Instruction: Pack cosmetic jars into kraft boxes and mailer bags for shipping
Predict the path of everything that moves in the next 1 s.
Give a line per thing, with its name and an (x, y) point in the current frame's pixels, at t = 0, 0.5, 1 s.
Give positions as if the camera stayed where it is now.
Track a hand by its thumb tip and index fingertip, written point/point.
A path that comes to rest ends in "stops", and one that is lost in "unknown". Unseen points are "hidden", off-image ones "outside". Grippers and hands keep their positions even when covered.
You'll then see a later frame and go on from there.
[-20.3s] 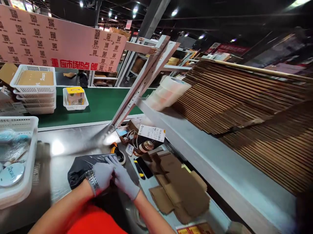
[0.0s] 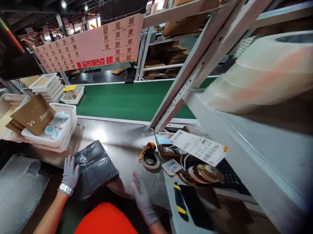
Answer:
black plastic mailer package: (94, 169) (95, 167) (89, 165)
white shipping label: (198, 147) (200, 144) (125, 163)
left hand: (76, 164)/(73, 156) (93, 170)/(89, 159) (87, 191)/(93, 181)

